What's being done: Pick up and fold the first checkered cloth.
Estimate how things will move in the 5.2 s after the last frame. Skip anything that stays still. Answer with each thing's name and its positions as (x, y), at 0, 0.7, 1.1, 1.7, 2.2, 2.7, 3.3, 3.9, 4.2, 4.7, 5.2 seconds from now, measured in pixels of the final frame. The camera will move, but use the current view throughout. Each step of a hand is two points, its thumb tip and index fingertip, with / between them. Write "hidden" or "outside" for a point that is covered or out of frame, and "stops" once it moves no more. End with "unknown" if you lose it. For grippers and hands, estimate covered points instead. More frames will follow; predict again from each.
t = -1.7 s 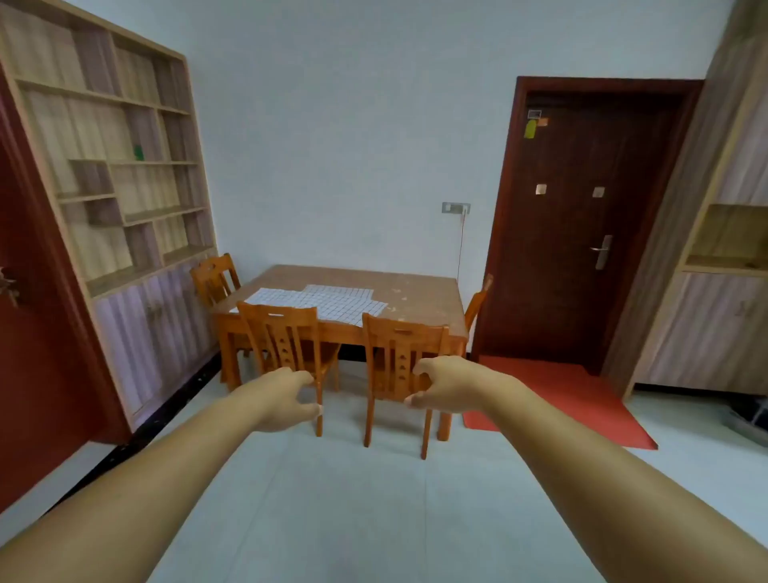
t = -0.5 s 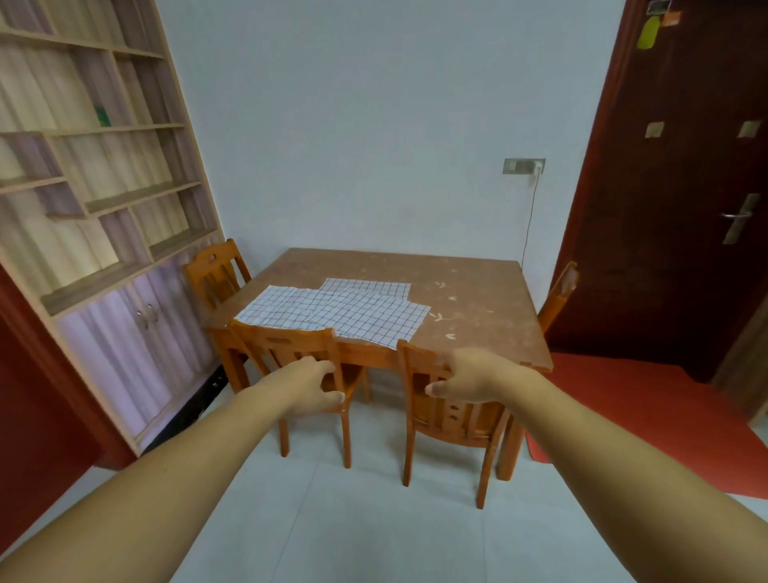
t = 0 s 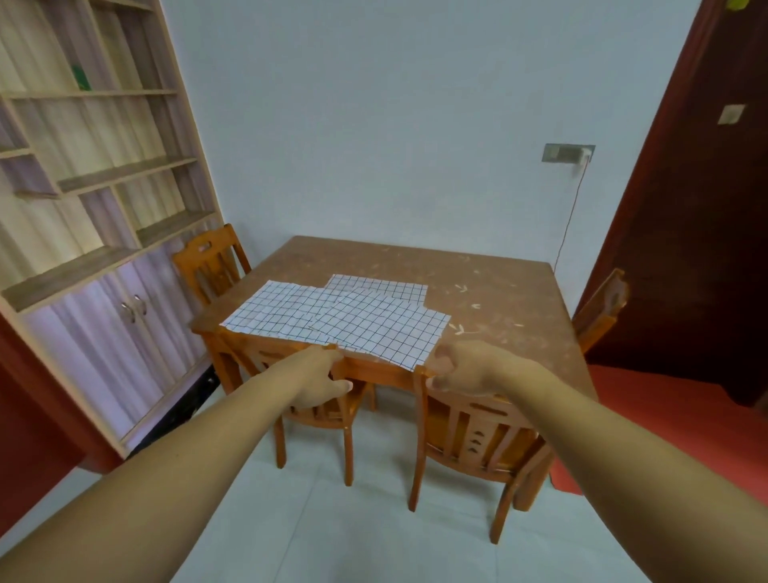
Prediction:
white checkered cloth: (388, 329) (388, 329) (388, 329) (388, 329) (388, 329) (388, 329) (380, 326) (367, 303) (370, 283) (381, 256) (379, 252)
left hand: (354, 382)/(352, 360) (322, 306)/(321, 292) (339, 292)/(339, 281) (356, 298)/(361, 289) (360, 321)/(370, 306) (361, 334)/(373, 312) (359, 317)/(363, 317) (359, 282)/(366, 282) (352, 265)/(361, 256) (354, 234)/(353, 242) (366, 234)/(370, 223)
right hand: (428, 380)/(435, 349) (380, 308)/(393, 297) (384, 292)/(396, 285) (394, 298)/(405, 293) (393, 322)/(409, 310) (391, 339)/(408, 319) (402, 329)/(404, 330) (386, 291)/(377, 291) (381, 263)/(379, 266) (391, 227)/(392, 230) (397, 218)/(400, 221)

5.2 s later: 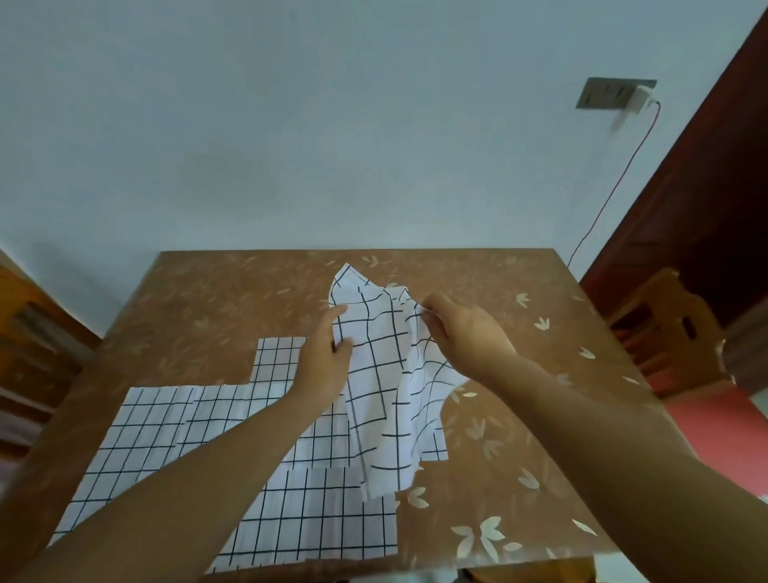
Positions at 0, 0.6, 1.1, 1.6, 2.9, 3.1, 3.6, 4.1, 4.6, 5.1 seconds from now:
white checkered cloth: (388, 379) (400, 355) (416, 343) (422, 312) (373, 354) (383, 346) (374, 364) (387, 340) (388, 331) (377, 356)
left hand: (346, 337)/(349, 308) (330, 294)/(344, 282) (347, 290)/(350, 295) (318, 251)/(326, 261) (354, 248)/(337, 268) (364, 251)/(362, 273) (351, 237)/(341, 241) (274, 320)/(304, 350) (328, 305)/(307, 307) (308, 338)/(308, 322)
right hand: (427, 310)/(431, 310) (468, 310)/(467, 311) (507, 316)/(498, 316) (544, 267)/(546, 277) (475, 334)/(492, 348) (476, 349)/(475, 346) (427, 348)/(396, 327) (430, 296)/(413, 307) (461, 295)/(464, 292) (437, 320)/(441, 302)

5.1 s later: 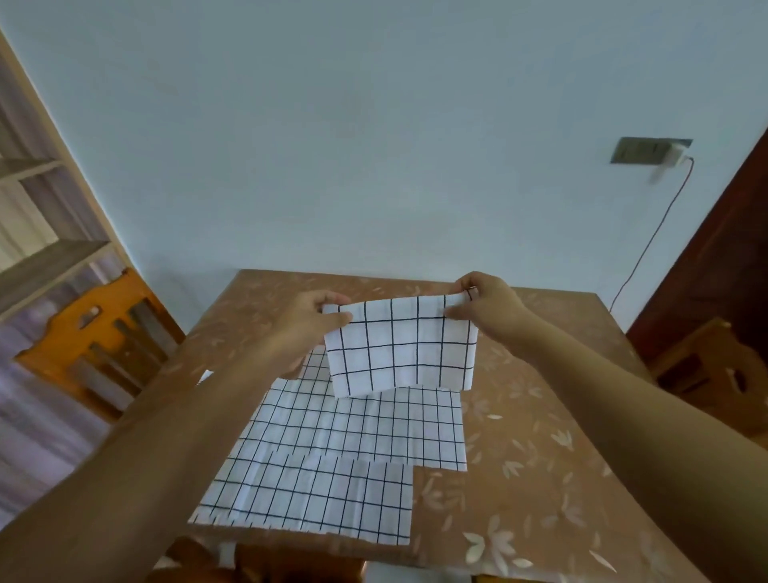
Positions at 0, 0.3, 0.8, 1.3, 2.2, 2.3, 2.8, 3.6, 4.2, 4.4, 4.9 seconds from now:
white checkered cloth: (402, 344) (372, 334) (361, 354) (368, 346) (388, 369) (395, 365) (389, 386) (380, 348) (406, 367) (403, 375) (400, 364)
left hand: (351, 317)/(352, 304) (328, 299)/(328, 298) (312, 300)/(308, 307) (312, 279)/(312, 288) (350, 316)/(335, 333) (349, 324)/(336, 338) (381, 327)/(388, 313) (354, 278)/(352, 291) (371, 339)/(379, 334) (367, 336)/(373, 334) (346, 330)/(356, 323)
right hand: (449, 312)/(453, 299) (437, 311)/(438, 310) (420, 319)/(444, 335) (442, 284)/(448, 307) (436, 265)/(448, 292) (446, 266)/(457, 296) (400, 287)/(411, 307) (443, 314)/(435, 312) (435, 351)/(431, 345) (433, 354)/(430, 348) (446, 355)/(430, 338)

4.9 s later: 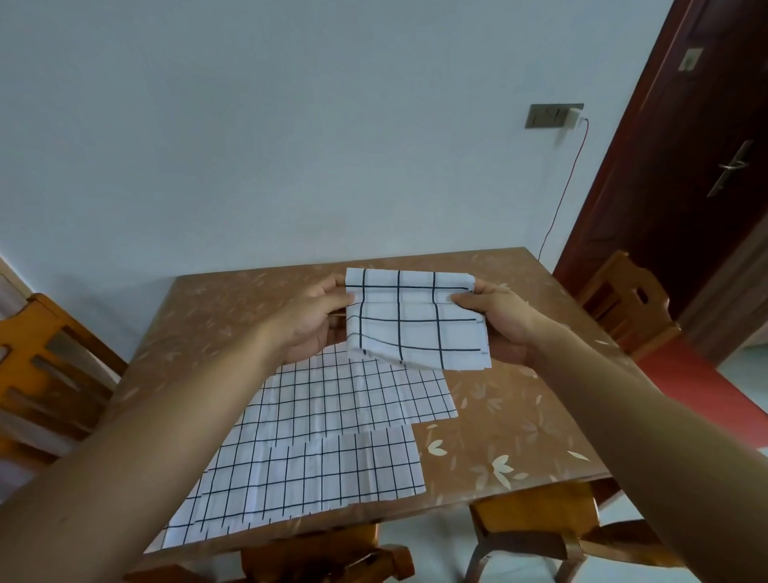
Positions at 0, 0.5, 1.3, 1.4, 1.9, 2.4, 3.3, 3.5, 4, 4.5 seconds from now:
white checkered cloth: (414, 319) (402, 316) (400, 302) (407, 300) (445, 320) (567, 323) (740, 383) (684, 369) (635, 345) (603, 339)
left hand: (356, 297)/(366, 289) (335, 293)/(357, 292) (354, 281)/(360, 258) (359, 286)/(365, 262) (412, 303)/(432, 294) (544, 291)/(512, 287) (702, 307)/(694, 332) (648, 296)/(639, 312) (621, 288)/(615, 275) (582, 293)/(584, 297)
right hand: (454, 301)/(435, 290) (463, 300)/(438, 297) (440, 293)/(441, 282) (444, 292)/(447, 280) (470, 321)/(465, 295) (572, 296)/(560, 294) outside/(751, 344) (722, 312)/(703, 330) (646, 306)/(639, 322) (618, 334)/(629, 344)

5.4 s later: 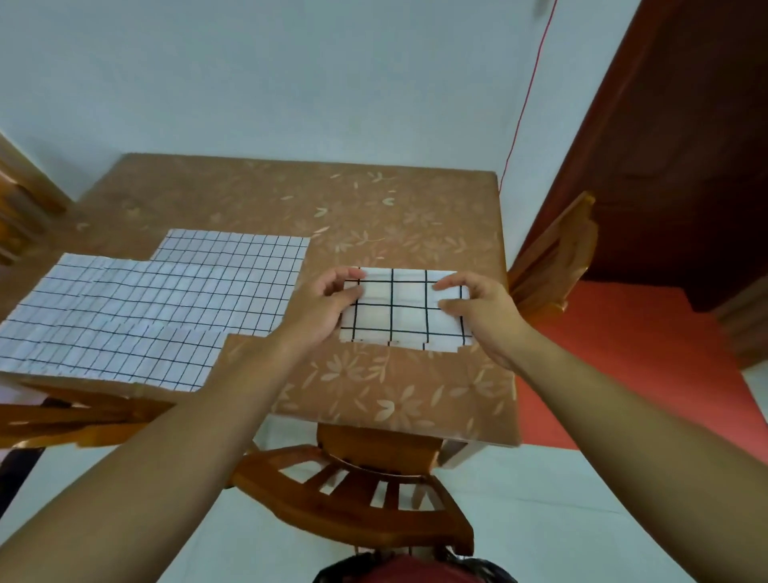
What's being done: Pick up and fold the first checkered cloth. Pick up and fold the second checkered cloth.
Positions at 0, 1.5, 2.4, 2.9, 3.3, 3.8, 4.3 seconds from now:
white checkered cloth: (403, 309) (467, 265) (466, 268) (466, 274) stops
left hand: (361, 285)/(367, 275) (458, 287)/(455, 277) (463, 285)/(445, 273) (474, 288)/(449, 278) (476, 285)/(447, 276) (475, 288)/(445, 277) (438, 294)/(409, 288)
right hand: (440, 307)/(436, 292) (492, 259)/(486, 251) (475, 258)/(461, 248) (458, 268)/(447, 255) (457, 264)/(445, 254) (456, 266)/(445, 253) (464, 262)/(462, 263)

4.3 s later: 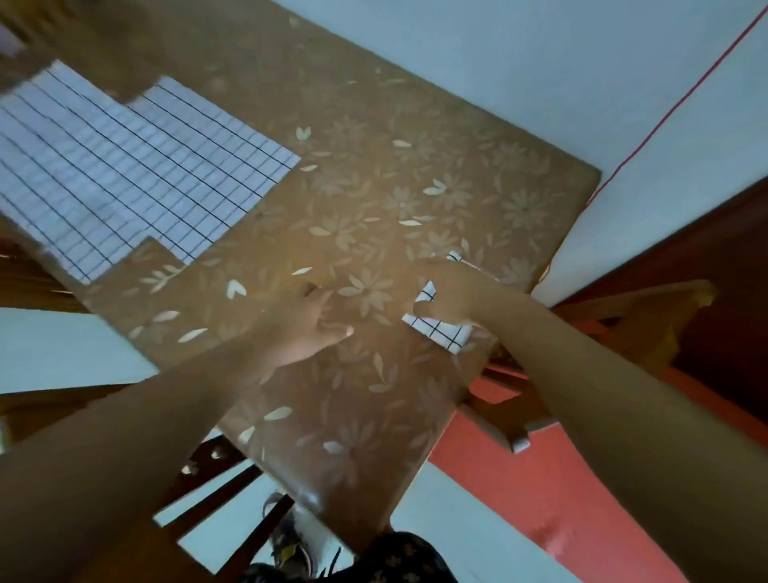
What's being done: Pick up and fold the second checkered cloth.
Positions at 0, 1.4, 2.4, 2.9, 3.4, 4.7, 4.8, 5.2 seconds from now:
white checkered cloth: (190, 166) (190, 166) (190, 166) (190, 166) (190, 166) (190, 164) (185, 159) (164, 151)
left hand: (352, 329)/(334, 296) outside outside outside outside (90, 177)/(109, 168) (88, 166)/(98, 163) (52, 123)/(68, 126)
right hand: (420, 302)/(424, 299) outside outside outside (4, 193)/(63, 180) (158, 218)/(174, 203) (160, 215)/(167, 207) (142, 195)/(150, 176)

